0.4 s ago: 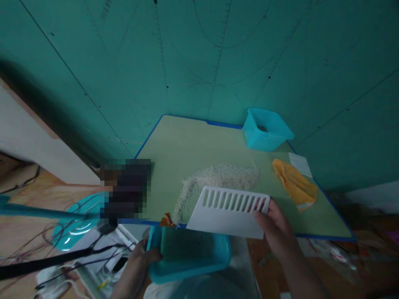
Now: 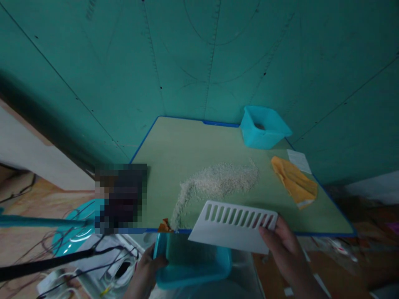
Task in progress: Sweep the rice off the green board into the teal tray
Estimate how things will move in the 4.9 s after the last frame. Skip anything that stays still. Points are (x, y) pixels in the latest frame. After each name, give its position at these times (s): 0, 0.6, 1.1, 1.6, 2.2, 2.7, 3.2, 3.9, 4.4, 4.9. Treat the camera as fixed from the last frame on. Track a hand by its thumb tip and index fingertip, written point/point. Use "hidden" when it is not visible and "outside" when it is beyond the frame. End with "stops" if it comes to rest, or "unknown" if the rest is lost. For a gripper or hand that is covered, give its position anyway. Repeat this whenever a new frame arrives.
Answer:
white slotted plastic scraper: (234, 227) (238, 221) (236, 221) (239, 219) (238, 218) (242, 209) (247, 204) (217, 185) (204, 193) (206, 202)
teal plastic tray: (192, 259) (208, 258) (206, 254) (206, 256) (206, 256) (206, 256) (204, 257) (191, 258) (184, 264) (188, 258)
pile of white rice: (213, 182) (213, 182) (213, 182) (213, 182) (213, 182) (213, 182) (213, 182) (213, 182) (193, 225) (211, 173)
left hand: (169, 259)/(170, 245) (185, 252)/(187, 245) (178, 241)/(175, 233) (139, 251)/(142, 226) (123, 210)/(119, 198) (170, 259)/(164, 247) (183, 254)/(184, 228) (166, 256)/(171, 228) (158, 261)/(167, 236) (158, 259)/(166, 234)
right hand: (259, 224)/(255, 215) (258, 217)/(254, 209) (258, 216)/(253, 208) (257, 215)/(256, 207) (258, 215)/(258, 206) (263, 208)/(266, 196) (264, 205)/(266, 189) (238, 185)/(237, 176) (222, 187)/(222, 180) (227, 193)/(225, 188)

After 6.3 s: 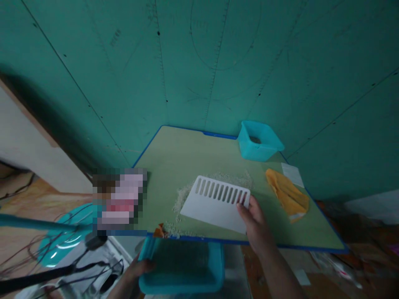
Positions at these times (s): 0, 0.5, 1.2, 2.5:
white slotted plastic scraper: (218, 203) (199, 202) (199, 205) (222, 202)
pile of white rice: (185, 199) (212, 179) (213, 180) (188, 198)
right hand: (238, 203)/(236, 196) (218, 198)/(218, 192) (216, 199)/(216, 196) (240, 200)/(238, 193)

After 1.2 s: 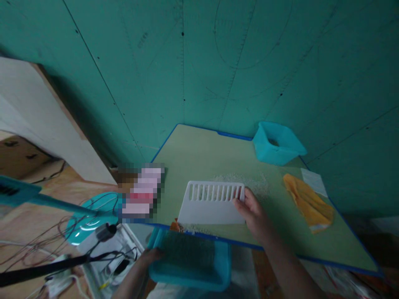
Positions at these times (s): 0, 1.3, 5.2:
white slotted plastic scraper: (214, 203) (237, 203) (253, 159)
teal plastic tray: (190, 258) (203, 258) hidden
pile of white rice: (228, 179) (202, 195) (223, 190)
left hand: (162, 253)/(161, 255) (175, 244)/(179, 243) unknown
right hand: (233, 198)/(232, 196) (257, 202)/(254, 195) (255, 164)/(254, 161)

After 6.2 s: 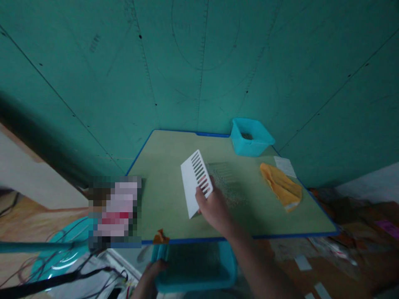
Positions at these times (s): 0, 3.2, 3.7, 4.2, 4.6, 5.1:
white slotted plastic scraper: (196, 181) (231, 181) (236, 176) (283, 190) (257, 183) (246, 204)
teal plastic tray: (195, 266) hidden hidden (205, 260) (206, 261) (208, 261)
pile of white rice: (221, 185) (207, 190) stops
right hand: (198, 189)/(198, 183) (232, 189)/(230, 187) (241, 184)/(239, 183) (291, 193)/(289, 191) (263, 187)/(264, 189) (252, 209)/(249, 210)

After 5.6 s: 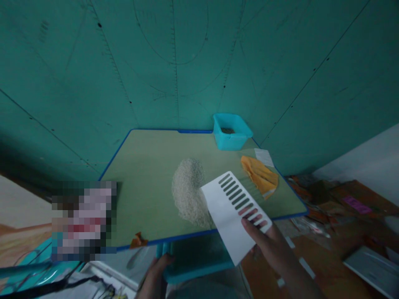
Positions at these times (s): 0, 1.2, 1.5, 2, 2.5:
white slotted plastic scraper: (235, 215) (243, 235) (246, 234) (239, 198) (235, 220)
right hand: (243, 216)/(241, 215) (255, 229)/(251, 230) (261, 230)/(256, 232) (249, 198)/(246, 199) (246, 217)/(242, 215)

